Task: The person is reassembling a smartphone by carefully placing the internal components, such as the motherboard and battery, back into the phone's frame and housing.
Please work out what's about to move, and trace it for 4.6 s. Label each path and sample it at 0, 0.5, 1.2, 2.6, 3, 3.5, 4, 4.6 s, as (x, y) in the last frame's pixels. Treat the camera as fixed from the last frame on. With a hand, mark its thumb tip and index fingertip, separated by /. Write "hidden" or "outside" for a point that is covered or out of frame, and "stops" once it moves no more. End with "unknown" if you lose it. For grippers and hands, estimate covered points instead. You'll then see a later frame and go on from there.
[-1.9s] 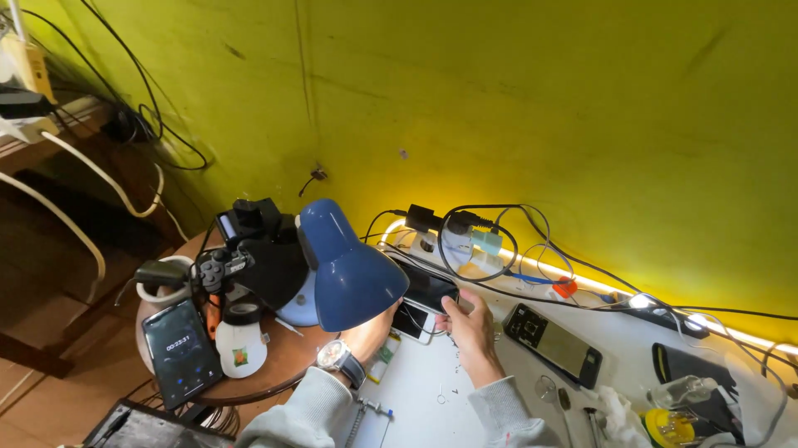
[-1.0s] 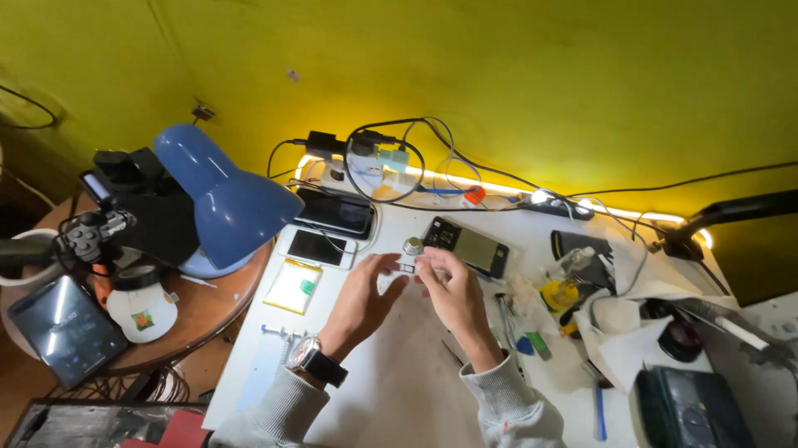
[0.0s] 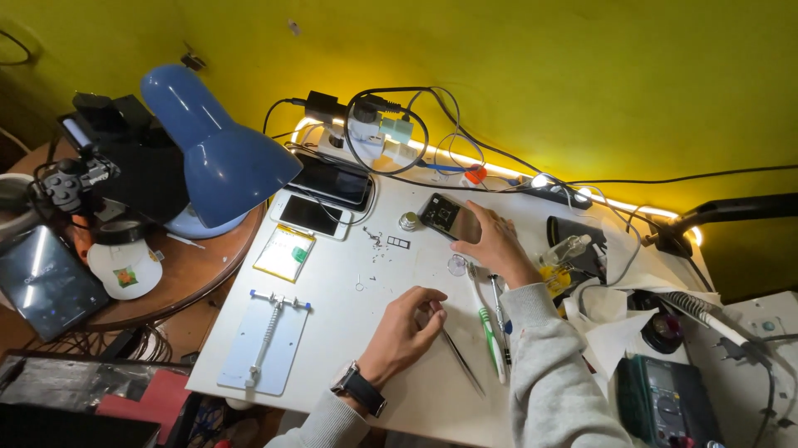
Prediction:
opened smartphone with blue frame: (459, 221) (464, 219) (419, 323) (396, 313) (402, 309) (421, 304) (428, 316) (418, 352)
black motherboard cover with gray foil sheet: (453, 219) (459, 215) (416, 309) (397, 305) (403, 299) (424, 297) (435, 313) (409, 363)
left hand: (443, 311)/(448, 303) (441, 309)/(444, 298) (383, 327)/(410, 294) (377, 335)/(378, 304) (381, 334)/(380, 297) (382, 340)/(385, 304) (388, 347)/(387, 311) (375, 333)/(389, 314)
right hand: (453, 244)/(467, 202) (460, 242)/(480, 199) (392, 335)/(442, 304) (419, 366)/(429, 321) (423, 359)/(424, 324) (412, 364)/(428, 327) (401, 365)/(422, 343) (407, 363)/(418, 329)

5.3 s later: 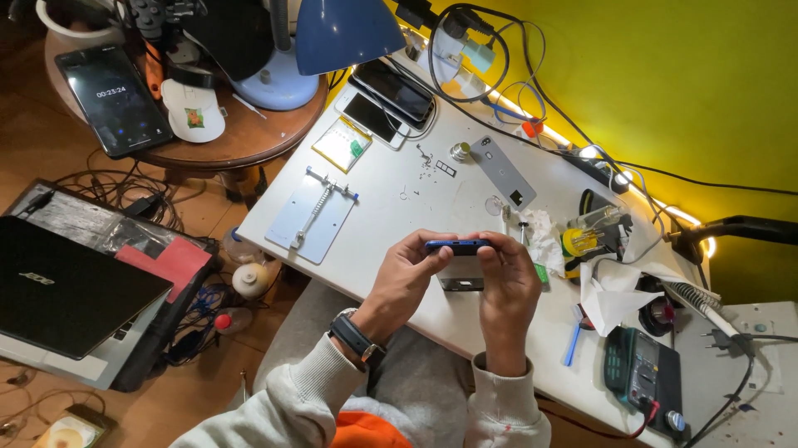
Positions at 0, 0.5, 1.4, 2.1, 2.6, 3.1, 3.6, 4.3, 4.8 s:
opened smartphone with blue frame: (459, 259) (456, 247) (443, 242) (472, 262) (463, 259) (466, 265) (468, 264) (453, 241) (451, 242)
black motherboard cover with gray foil sheet: (460, 271) (457, 257) (447, 249) (482, 267) (472, 262) (476, 265) (475, 259) (454, 233) (452, 235)
left hand: (448, 248)/(453, 233) (438, 234)/(440, 214) (404, 218)/(404, 186) (426, 234)/(427, 200) (416, 223)/(428, 218) (431, 235)/(443, 233) (442, 257)/(455, 234) (440, 249)/(442, 223) (433, 244)/(437, 224)
right hand: (488, 249)/(485, 234) (474, 240)/(486, 214) (428, 278)/(482, 226) (540, 260)/(524, 246) (529, 251)/(509, 243) (531, 238)/(514, 230) (537, 234)/(509, 223) (465, 252)/(481, 251) (470, 258)/(480, 249)

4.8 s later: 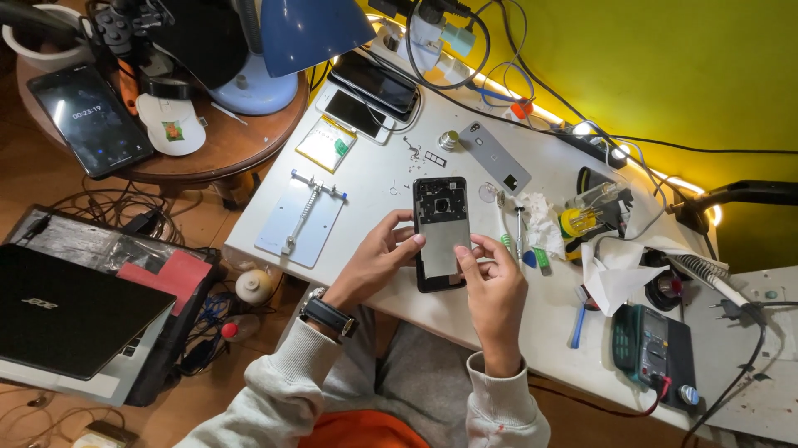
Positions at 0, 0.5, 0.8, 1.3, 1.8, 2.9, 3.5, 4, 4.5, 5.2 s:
opened smartphone with blue frame: (443, 234) (441, 239) (448, 262) (437, 273) (440, 280) (450, 248) (450, 252) (442, 245) (440, 244) (454, 245)
black motherboard cover with gray foil sheet: (443, 227) (441, 231) (451, 255) (438, 267) (440, 274) (453, 260) (451, 265) (442, 260) (441, 257) (439, 270)
left hand: (424, 238)/(427, 216) (419, 238)/(425, 221) (430, 249)/(445, 231) (427, 222)/(430, 215) (423, 226)/(428, 230) (428, 239)/(425, 218) (428, 249)/(424, 231) (434, 247)/(429, 230) (428, 243)/(422, 228) (424, 237)/(421, 216)
right hand: (463, 249)/(472, 239) (469, 242)/(472, 240) (491, 205)/(473, 201) (465, 212)/(448, 221) (452, 216)/(441, 228) (481, 253)/(482, 245) (476, 256)/(482, 253) (439, 245)/(446, 237) (445, 242)/(470, 218) (486, 233)/(496, 231)

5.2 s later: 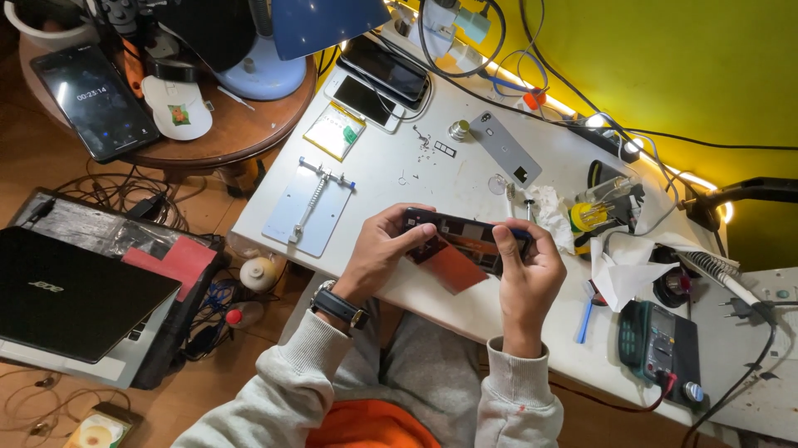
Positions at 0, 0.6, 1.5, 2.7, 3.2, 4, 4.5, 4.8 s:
opened smartphone with blue frame: (465, 236) (476, 234) (458, 263) (462, 235) stops
black motherboard cover with gray foil sheet: (449, 261) (425, 229) hidden (474, 234) (470, 238) (468, 233) (465, 235) (473, 237)
left hand: (434, 228)/(432, 207) (377, 193)/(422, 196) (452, 264)/(466, 223) (412, 207)/(430, 208) (408, 202)/(429, 202) (403, 205)/(418, 198) (409, 204)/(421, 208) (408, 203)/(420, 212)
right hand: (499, 226)/(508, 223) (510, 234)/(505, 241) (469, 242)/(455, 243) (490, 250)/(503, 245) (478, 251)/(513, 231) (480, 256)/(509, 229) (470, 263)/(469, 244) (487, 259)/(482, 245)

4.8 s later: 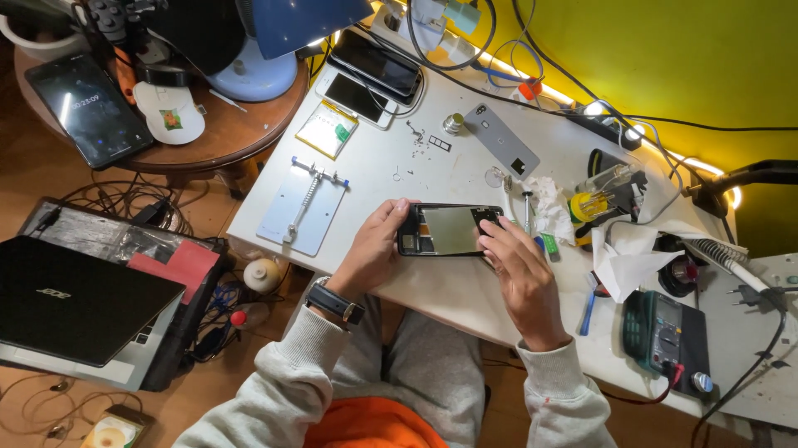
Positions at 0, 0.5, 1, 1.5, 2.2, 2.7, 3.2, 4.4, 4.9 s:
opened smartphone with blue frame: (450, 230) (452, 247) (435, 219) (443, 216) (445, 231) (438, 237) (433, 238) (447, 242) (457, 233)
black motherboard cover with gray foil sheet: (464, 230) (458, 252) (441, 248) stops
left hand: (401, 199)/(415, 208) (411, 203)/(426, 214) (412, 177)/(424, 190) (406, 192)/(415, 182) (417, 221)/(418, 216) (384, 211)/(401, 210) (379, 210)/(388, 212) (419, 234)/(407, 224) (408, 218)/(394, 202)
right hand: (482, 253)/(476, 239) (467, 257)/(484, 229) (430, 206)/(431, 214) (440, 220)/(443, 210) (448, 234)/(449, 228) (442, 237)/(444, 231) (442, 235)/(441, 235) (461, 252)/(469, 240) (496, 232)/(490, 231)

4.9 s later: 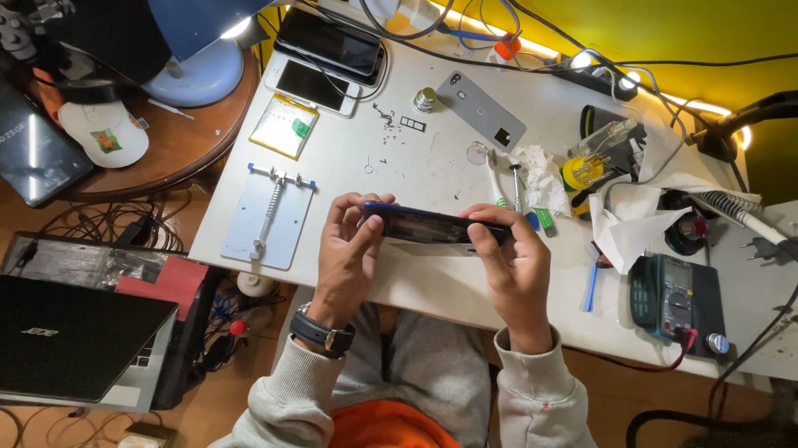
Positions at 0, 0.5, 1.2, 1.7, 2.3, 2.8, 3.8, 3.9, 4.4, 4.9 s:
opened smartphone with blue frame: (435, 227) (423, 225) (403, 230) (418, 238) (438, 232) (430, 216) (401, 224) (403, 224) (412, 221) (409, 223)
left hand: (379, 216)/(364, 199) (387, 213)/(389, 202) (403, 233)/(401, 223) (434, 248)/(423, 226) (408, 227)/(420, 218) (403, 218)/(407, 195) (378, 214)/(384, 203) (371, 213)/(376, 204) (406, 222)/(390, 165) (392, 218)/(385, 203)
right hand: (476, 223)/(470, 221) (409, 223)/(408, 206) (408, 227)/(412, 223) (443, 243)/(448, 225) (474, 224)/(466, 213) (460, 209)/(456, 190) (395, 224)/(395, 211) (404, 226)/(406, 211) (418, 230)/(418, 217) (411, 227)/(413, 219)

